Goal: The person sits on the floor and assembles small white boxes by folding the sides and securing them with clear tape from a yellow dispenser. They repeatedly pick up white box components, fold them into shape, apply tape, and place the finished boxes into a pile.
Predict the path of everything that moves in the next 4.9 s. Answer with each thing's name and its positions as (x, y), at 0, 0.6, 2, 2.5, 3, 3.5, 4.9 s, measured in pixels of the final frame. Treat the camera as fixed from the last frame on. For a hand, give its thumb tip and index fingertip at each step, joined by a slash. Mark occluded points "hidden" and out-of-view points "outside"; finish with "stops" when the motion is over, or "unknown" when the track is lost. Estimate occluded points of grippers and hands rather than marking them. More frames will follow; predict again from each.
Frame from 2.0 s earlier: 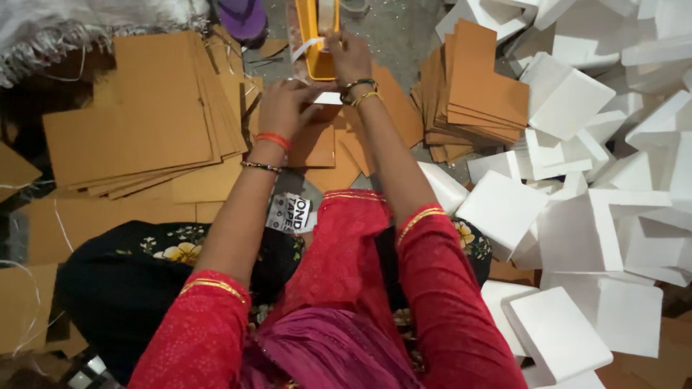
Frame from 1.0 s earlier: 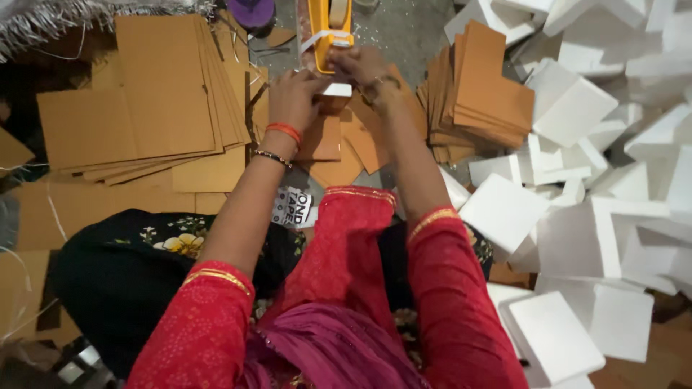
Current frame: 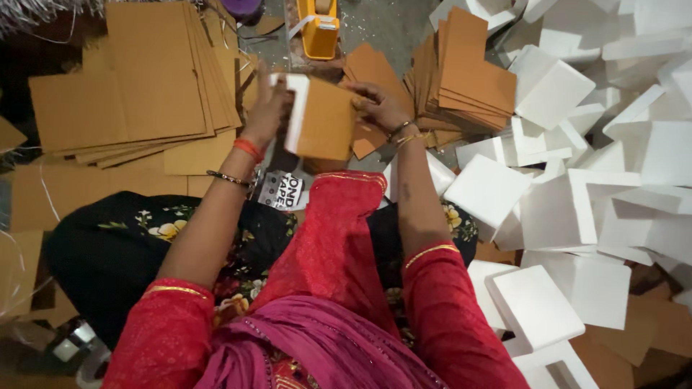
cardboard-covered foam corner: (318, 119) (311, 113) (334, 186) hidden hidden hidden hidden
white foam corner piece: hidden hidden hidden outside outside (455, 58) (304, 131)
left hand: (289, 81)/(270, 59) (300, 94)/(294, 73) (291, 168)/(328, 124) (304, 121)/(291, 89) (308, 123)/(297, 87) (318, 128)/(313, 118) (291, 122)/(287, 95)
right hand: (355, 98)/(349, 86) (326, 70)/(326, 75) (352, 136)/(344, 132) outside outside (496, 80)/(504, 61) (350, 120)/(351, 98)

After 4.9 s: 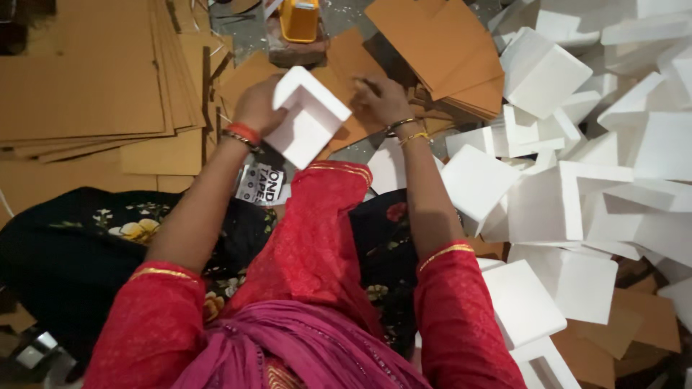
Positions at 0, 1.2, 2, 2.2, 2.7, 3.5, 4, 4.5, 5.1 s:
white foam corner piece: (305, 115) (303, 109) (294, 135) (290, 135) (309, 74) (320, 89) (309, 108) (291, 79) (287, 64)
L-shaped orange cardboard sheet: hidden (541, 21) (302, 94) (302, 91) (304, 108) (311, 117) (304, 142) (291, 118) (290, 106)
L-shaped tan cardboard sheet: (249, 81) (249, 81) (249, 81) (249, 81) (249, 81) (249, 81) (340, 91) (304, 75) (288, 55)
left hand: (290, 105)/(285, 76) (281, 104)/(280, 71) (286, 92)/(282, 77) (289, 95)/(283, 85) (288, 93)/(289, 70) (312, 85)/(291, 73) (293, 117)/(285, 83) (270, 98)/(258, 62) (263, 85)/(264, 49)
right hand: (351, 102)/(351, 79) (504, 54)/(575, 11) (355, 85)/(383, 44) (342, 130)/(337, 81) (314, 153)/(301, 126) (299, 163)/(295, 130) (358, 96)/(360, 79) (317, 111)/(321, 86) outside

